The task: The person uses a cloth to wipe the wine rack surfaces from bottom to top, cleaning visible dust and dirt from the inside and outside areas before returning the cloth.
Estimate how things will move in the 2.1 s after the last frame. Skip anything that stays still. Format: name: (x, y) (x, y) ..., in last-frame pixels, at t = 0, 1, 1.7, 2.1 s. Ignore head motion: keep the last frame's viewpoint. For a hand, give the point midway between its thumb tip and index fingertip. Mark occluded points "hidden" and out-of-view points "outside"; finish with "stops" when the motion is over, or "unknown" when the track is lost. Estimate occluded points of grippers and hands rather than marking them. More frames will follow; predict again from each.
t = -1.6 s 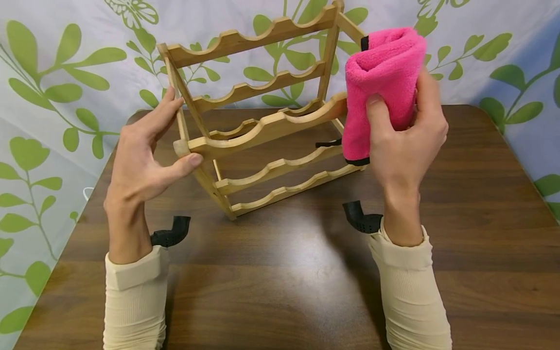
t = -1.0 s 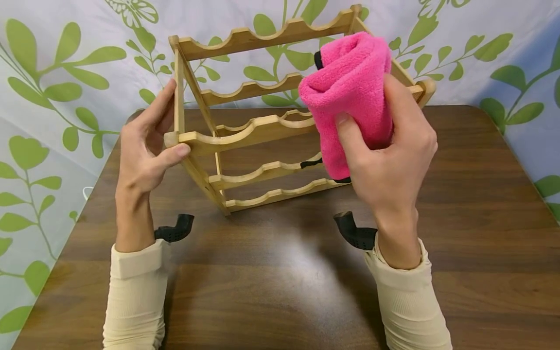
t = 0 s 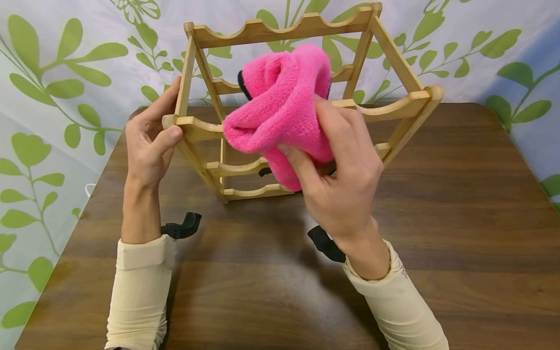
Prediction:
pink cloth with black trim: (282, 109) (244, 133) (260, 129) (269, 127)
right hand: (296, 119) (240, 144) (264, 135) (281, 134)

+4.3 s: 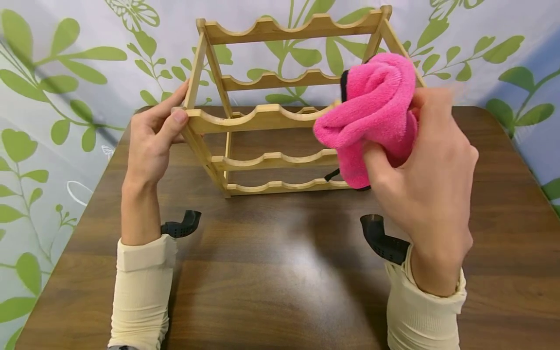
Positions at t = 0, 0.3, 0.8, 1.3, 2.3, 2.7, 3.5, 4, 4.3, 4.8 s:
pink cloth with black trim: (367, 115) (247, 172) (244, 168) (254, 169) (295, 168) (318, 165) (336, 163) (357, 108) (392, 87) (386, 98)
right hand: (392, 117) (276, 174) (240, 170) (255, 171) (303, 165) (327, 160) (351, 157) (376, 118) (407, 94) (396, 99)

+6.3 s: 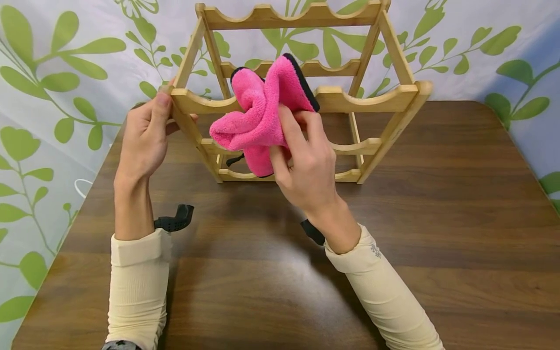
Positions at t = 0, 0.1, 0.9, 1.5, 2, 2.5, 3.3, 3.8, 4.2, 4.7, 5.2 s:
pink cloth with black trim: (263, 114) (260, 115) (184, 134) (223, 116) (258, 116) (287, 116) (337, 112) (378, 105) (277, 128) (239, 159) (257, 151)
right hand: (278, 121) (274, 123) (201, 140) (242, 120) (279, 118) (311, 119) (362, 111) (406, 104) (306, 134) (260, 163) (274, 157)

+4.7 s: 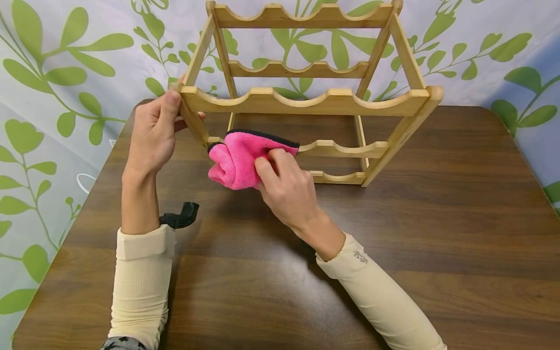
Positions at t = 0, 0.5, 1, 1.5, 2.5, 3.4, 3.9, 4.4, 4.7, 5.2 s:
pink cloth with black trim: (247, 158) (265, 151) (296, 151) (312, 150) (316, 157) (276, 161) (295, 163) (328, 152) (334, 157) (323, 158)
right hand: (267, 163) (281, 157) (313, 156) (331, 153) (339, 153) (282, 159) (306, 155) (351, 151) (360, 158) (348, 162)

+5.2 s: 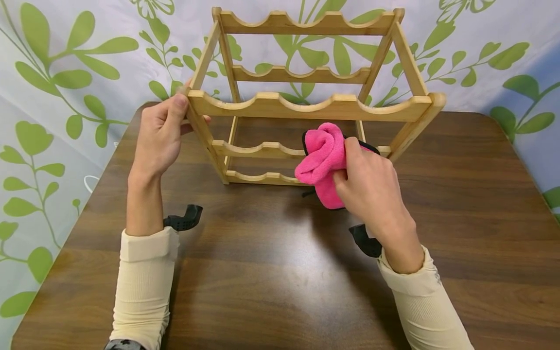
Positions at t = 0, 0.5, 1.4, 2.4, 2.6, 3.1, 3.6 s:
pink cloth with black trim: (326, 161) (278, 165) (292, 163) (336, 160) (332, 159) (300, 196) (295, 220)
right hand: (351, 166) (302, 163) (311, 168) (353, 160) (356, 159) (317, 183) (303, 203)

